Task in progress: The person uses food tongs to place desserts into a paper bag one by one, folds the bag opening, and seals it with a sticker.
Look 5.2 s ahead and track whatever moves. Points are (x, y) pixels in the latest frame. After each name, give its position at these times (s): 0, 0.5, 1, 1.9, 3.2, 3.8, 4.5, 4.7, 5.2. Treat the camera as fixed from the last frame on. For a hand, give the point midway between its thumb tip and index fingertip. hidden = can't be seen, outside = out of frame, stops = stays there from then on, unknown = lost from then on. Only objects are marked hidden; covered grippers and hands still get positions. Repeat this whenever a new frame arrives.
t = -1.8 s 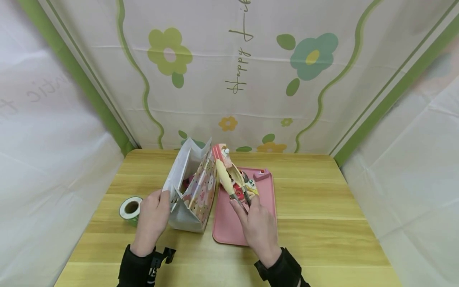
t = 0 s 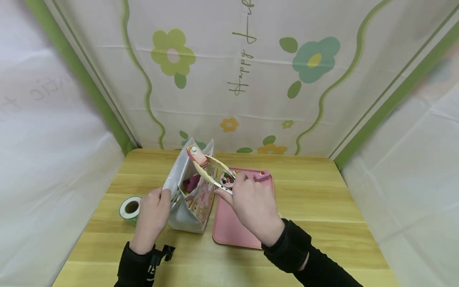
cream-tipped food tongs: (217, 175) (218, 174) (217, 173) (241, 188) (267, 213) (263, 203) (263, 200) stops
right hand: (229, 194) (230, 194) (229, 194) (248, 210) (273, 228) (269, 217) (267, 214) stops

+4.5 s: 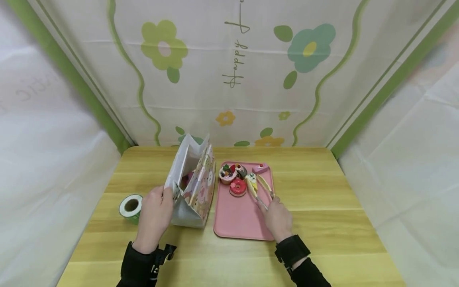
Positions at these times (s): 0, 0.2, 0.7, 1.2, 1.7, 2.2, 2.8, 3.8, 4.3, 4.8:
cream-tipped food tongs: (263, 193) (263, 192) (261, 190) (261, 192) (263, 196) (263, 193) (262, 185) (248, 166) (217, 155) (199, 160)
yellow cake slice: (252, 181) (253, 181) (254, 180) (254, 181) (257, 182) (258, 177) (256, 170) (242, 150) (207, 138) (186, 145)
right hand: (267, 207) (267, 207) (264, 205) (264, 205) (267, 210) (267, 207) (265, 202) (255, 186) (228, 178) (211, 179)

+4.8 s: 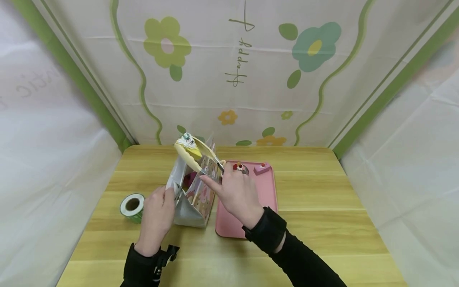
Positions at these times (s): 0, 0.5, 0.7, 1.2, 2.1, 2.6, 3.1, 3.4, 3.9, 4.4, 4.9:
cream-tipped food tongs: (202, 159) (210, 167) (209, 167) (206, 167) (207, 165) (208, 163) (223, 160) (243, 166) (252, 192) (251, 200) (250, 199)
yellow cake slice: (189, 144) (199, 154) (199, 155) (196, 159) (198, 161) (194, 176) hidden hidden hidden hidden hidden
right hand: (214, 179) (222, 187) (221, 188) (218, 187) (216, 185) (219, 184) (233, 178) (250, 186) (258, 210) stops

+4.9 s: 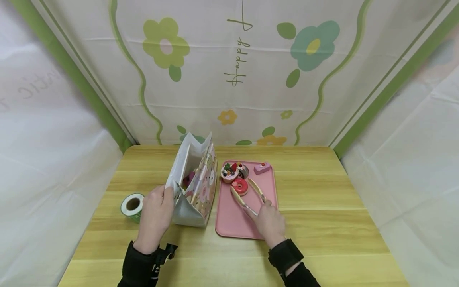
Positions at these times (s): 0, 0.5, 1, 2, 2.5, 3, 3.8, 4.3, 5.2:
cream-tipped food tongs: (250, 199) (251, 197) (251, 199) (253, 198) (252, 194) (254, 190) (252, 180) (246, 175) (225, 161)
pink frosted donut: (240, 187) (241, 185) (242, 186) (244, 183) (244, 179) (244, 174) (243, 162) (238, 157) (210, 140)
right hand: (255, 213) (255, 212) (256, 214) (258, 211) (258, 210) (258, 207) (258, 199) (254, 196) (236, 180)

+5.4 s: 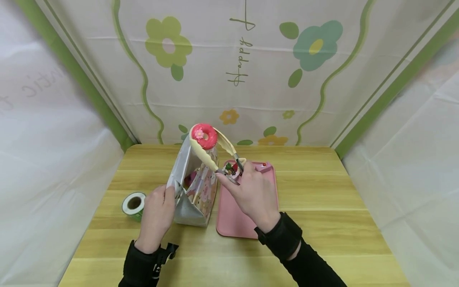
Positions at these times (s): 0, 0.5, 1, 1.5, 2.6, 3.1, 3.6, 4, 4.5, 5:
cream-tipped food tongs: (219, 157) (204, 163) (209, 166) (211, 167) (210, 167) (206, 165) stops
pink frosted donut: (204, 136) (187, 149) (193, 152) (195, 154) (200, 158) (197, 158) (195, 158) (195, 160) (188, 184) (188, 184)
right hand: (231, 176) (217, 185) (221, 187) (222, 188) (220, 189) (217, 188) stops

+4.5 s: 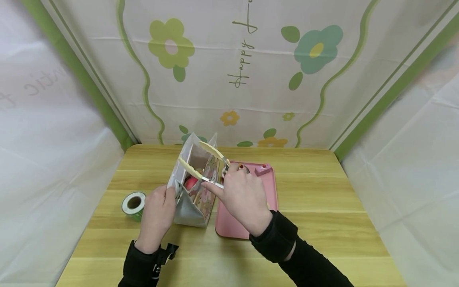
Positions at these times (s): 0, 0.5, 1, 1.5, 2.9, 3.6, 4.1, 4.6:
cream-tipped food tongs: (207, 165) (206, 164) (228, 157) (272, 161) (268, 177) stops
right hand: (218, 186) (219, 185) (240, 175) (280, 176) (272, 191) stops

